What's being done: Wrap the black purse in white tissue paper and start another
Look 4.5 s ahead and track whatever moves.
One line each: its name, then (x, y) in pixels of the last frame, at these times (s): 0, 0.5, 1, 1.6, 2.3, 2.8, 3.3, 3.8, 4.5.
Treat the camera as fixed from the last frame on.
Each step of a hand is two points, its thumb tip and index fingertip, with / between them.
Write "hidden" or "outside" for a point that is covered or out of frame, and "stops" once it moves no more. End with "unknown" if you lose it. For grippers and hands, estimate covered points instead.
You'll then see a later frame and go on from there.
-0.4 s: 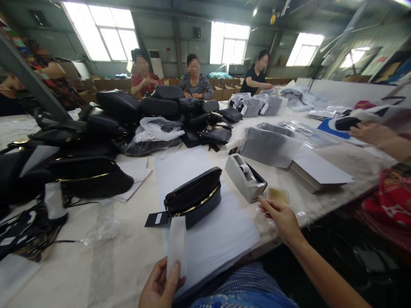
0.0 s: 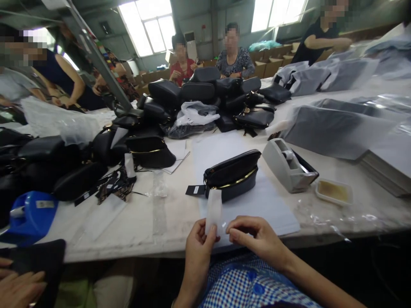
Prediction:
black purse with gold zipper: (233, 175) (233, 175) (233, 175) (233, 175) (233, 174) (234, 161) (226, 170) (224, 162) (228, 170)
small white paper sleeve: (214, 213) (214, 214) (217, 215) (216, 211) (212, 200) (203, 187) (197, 182) (192, 178) (192, 178)
left hand: (216, 223)/(215, 221) (214, 224)/(215, 220) (218, 225)/(212, 216) (218, 222)/(208, 212) (219, 203)/(201, 177) (190, 186)/(202, 169) (184, 188)/(198, 178) (226, 175)/(227, 157) (221, 178)/(226, 159)
right hand: (230, 231)/(227, 236) (223, 223)/(218, 225) (221, 224)/(211, 220) (215, 217)/(210, 207) (251, 167)/(236, 145) (257, 156)/(238, 149) (253, 180)/(234, 171) (343, 166)/(342, 153) (276, 123)/(242, 139)

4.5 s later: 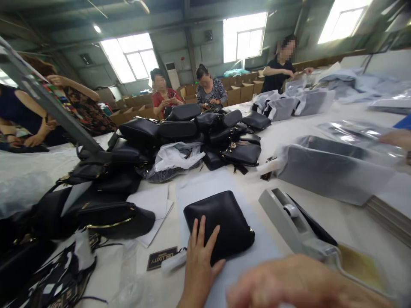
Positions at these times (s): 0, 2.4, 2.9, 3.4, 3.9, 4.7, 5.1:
black purse with gold zipper: (219, 225) (219, 225) (219, 225) (219, 225) (219, 225) (224, 236) (225, 237)
white tissue paper sheet: (228, 244) (221, 221) (220, 223) (223, 238) (229, 253) (231, 259) (232, 270)
right hand: outside/(244, 296) (204, 175)/(205, 172) (204, 172)/(204, 173) (210, 180)/(207, 180) (235, 215)/(226, 219) (244, 234)/(245, 236) (251, 246)/(245, 234)

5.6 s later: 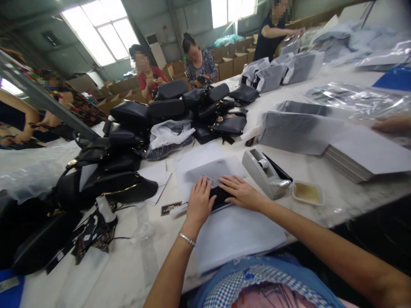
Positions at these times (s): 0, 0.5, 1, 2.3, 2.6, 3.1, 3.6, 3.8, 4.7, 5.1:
white tissue paper sheet: (222, 212) (224, 217) (218, 208) (212, 187) stops
left hand: (214, 196)/(211, 182) (214, 199)/(213, 186) (214, 194)/(210, 183) (201, 189)/(200, 187) (196, 186)/(196, 178) (193, 181)/(194, 177) (212, 194)/(216, 185) stops
right hand: (228, 201)/(219, 188) (252, 243)/(248, 233) (239, 210)/(239, 210) (217, 179)/(217, 179) (217, 179)/(216, 177) (217, 177)/(215, 176) (218, 169)/(218, 169) (235, 160)/(231, 157) (293, 181)/(290, 182) (293, 193)/(290, 195)

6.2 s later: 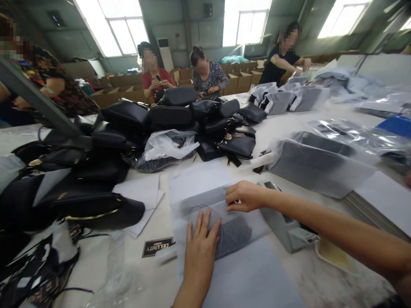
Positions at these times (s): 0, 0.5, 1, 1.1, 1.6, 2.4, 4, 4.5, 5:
black purse with gold zipper: (218, 225) (218, 225) (218, 225) (218, 225) (218, 225) (217, 227) (218, 228) (207, 205) (218, 179)
white tissue paper sheet: (220, 223) (220, 223) (220, 223) (220, 223) (220, 223) (219, 225) (219, 226) (206, 201) (217, 177)
piece of clear tape: hidden hidden hidden hidden (313, 242) (264, 241) (227, 203) hidden hidden
left hand: (211, 234)/(220, 220) (211, 233)/(219, 220) (214, 234)/(219, 220) (213, 234)/(219, 220) (214, 234)/(219, 220) (201, 227)/(208, 208) (209, 214)/(207, 196) (181, 212)/(173, 192) (196, 198)/(183, 182)
right hand: (230, 210)/(233, 210) (233, 187)/(234, 179) (306, 227)/(302, 228) (304, 226)/(299, 228) (333, 256)/(319, 248) (285, 250)/(270, 244) (229, 246)/(220, 220) (226, 217)/(217, 193) unknown

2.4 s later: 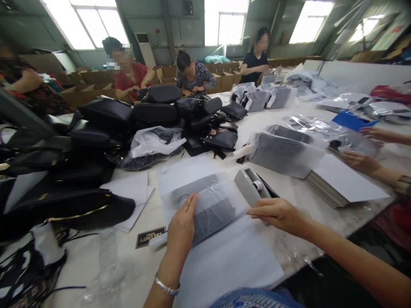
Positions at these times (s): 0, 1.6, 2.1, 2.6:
black purse with gold zipper: (204, 210) (205, 209) (194, 190) (202, 166)
white tissue paper sheet: (207, 208) (206, 208) (193, 187) (202, 165)
piece of clear tape: (243, 213) (212, 188) hidden hidden
left hand: (191, 211)/(196, 195) (197, 199)/(194, 184) (171, 199)/(163, 183) (184, 184)/(171, 172)
right hand: (257, 216)/(247, 215) (216, 224)/(207, 203) (212, 200)/(203, 180) unknown

